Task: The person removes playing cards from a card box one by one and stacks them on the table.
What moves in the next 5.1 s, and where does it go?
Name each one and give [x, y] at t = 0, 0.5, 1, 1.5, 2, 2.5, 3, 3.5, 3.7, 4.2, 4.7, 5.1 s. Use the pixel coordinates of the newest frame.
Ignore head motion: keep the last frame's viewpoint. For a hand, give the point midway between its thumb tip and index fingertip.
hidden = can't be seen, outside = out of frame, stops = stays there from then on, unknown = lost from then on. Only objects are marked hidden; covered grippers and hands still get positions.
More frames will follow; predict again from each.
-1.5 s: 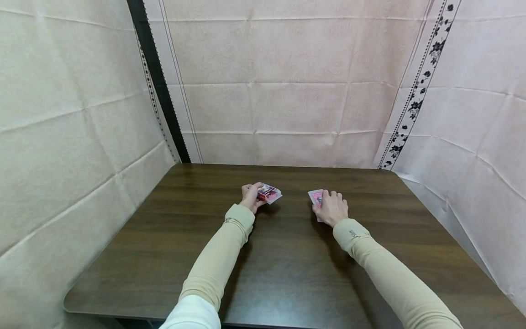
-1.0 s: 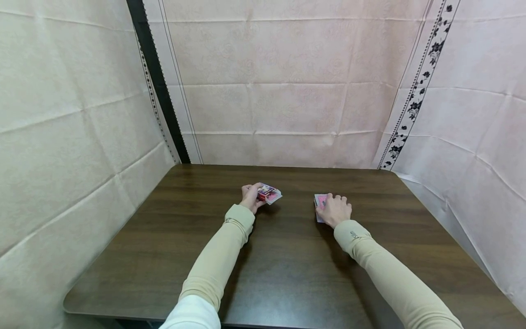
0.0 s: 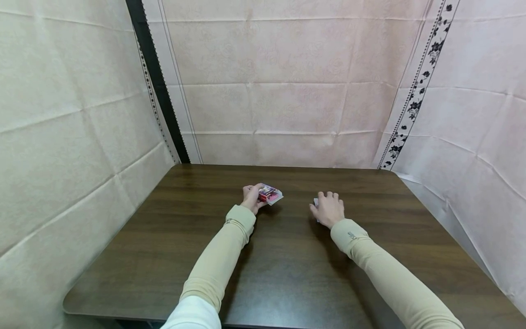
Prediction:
pink-backed playing card: hidden hidden hidden [282, 199] [282, 199] [282, 201] [284, 201] [292, 198] [296, 198] [307, 196] [318, 198] [322, 202]
right hand: [313, 200] [277, 201] [279, 202] [280, 201] [281, 205] [282, 207] [285, 207] [292, 205] [296, 204] [308, 203] [318, 204] [323, 204]

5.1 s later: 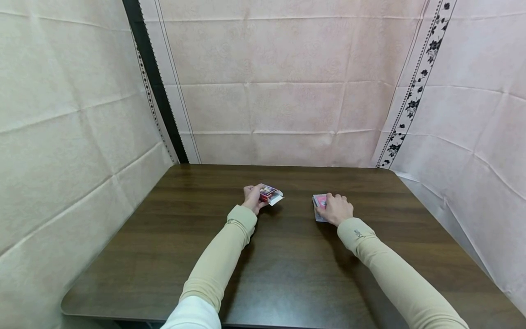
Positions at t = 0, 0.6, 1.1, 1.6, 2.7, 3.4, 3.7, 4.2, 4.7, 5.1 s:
pink-backed playing card: hidden hidden hidden hidden [277, 199] [277, 199] [286, 196] [295, 195] [304, 195] [312, 197]
right hand: [321, 203] [321, 205] [314, 201] [279, 201] [274, 204] [281, 203] [287, 202] [297, 201] [305, 200] [313, 199]

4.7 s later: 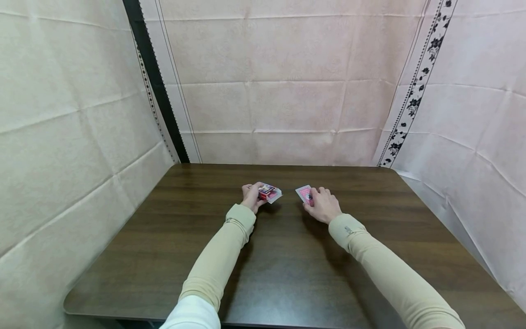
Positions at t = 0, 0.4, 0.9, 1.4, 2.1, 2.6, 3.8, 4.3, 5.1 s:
pink-backed playing card: [305, 194] [313, 195] [319, 198] [319, 201] stops
pink-backed playing card: hidden hidden hidden hidden hidden hidden [278, 199] [282, 201] [295, 199]
right hand: [306, 199] [314, 198] [321, 201] [320, 204] [310, 198] [278, 200] [278, 203] [282, 205] [299, 205]

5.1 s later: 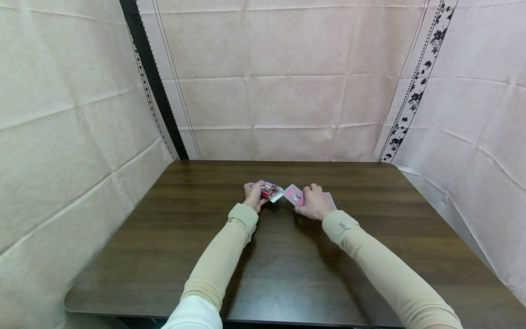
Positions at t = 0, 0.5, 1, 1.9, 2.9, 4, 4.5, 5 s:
pink-backed playing card: [295, 196] [313, 192] [321, 195] hidden [326, 201] [326, 201] [326, 201] hidden
pink-backed playing card: hidden hidden hidden hidden hidden [283, 194] [295, 194] [308, 192]
right hand: [299, 202] [315, 198] [322, 199] [304, 195] [274, 199] [285, 200] [295, 199] [308, 197]

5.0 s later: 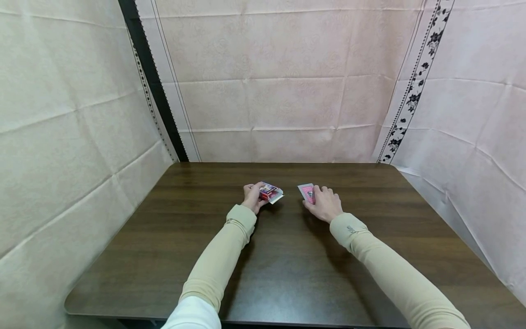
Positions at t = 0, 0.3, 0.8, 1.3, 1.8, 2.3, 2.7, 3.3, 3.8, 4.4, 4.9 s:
pink-backed playing card: [307, 193] [316, 193] [322, 197] [320, 200] [325, 202] [325, 202] [325, 202] [325, 202] hidden hidden hidden
pink-backed playing card: hidden hidden hidden hidden hidden hidden [277, 199] [283, 198] [305, 192] [320, 197] [319, 201]
right hand: [308, 198] [315, 195] [320, 200] [320, 203] [289, 198] [274, 198] [275, 202] [286, 203] [307, 196] [319, 200] [319, 202]

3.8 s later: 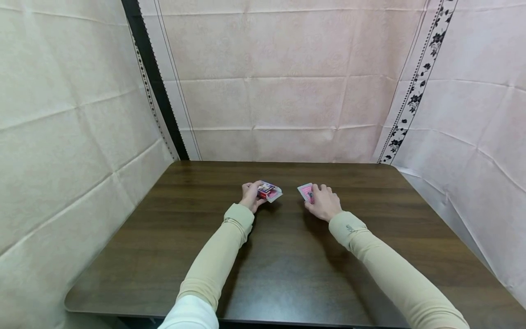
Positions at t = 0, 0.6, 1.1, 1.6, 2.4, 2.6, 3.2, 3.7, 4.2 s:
pink-backed playing card: [307, 192] [321, 197] [320, 200] [326, 201] [326, 201] [326, 201] [326, 201] hidden hidden
pink-backed playing card: hidden hidden hidden hidden [278, 198] [278, 197] [296, 193] [315, 193] [321, 196]
right hand: [308, 196] [320, 199] [320, 202] [283, 198] [276, 200] [280, 202] [298, 199] [316, 195] [322, 199]

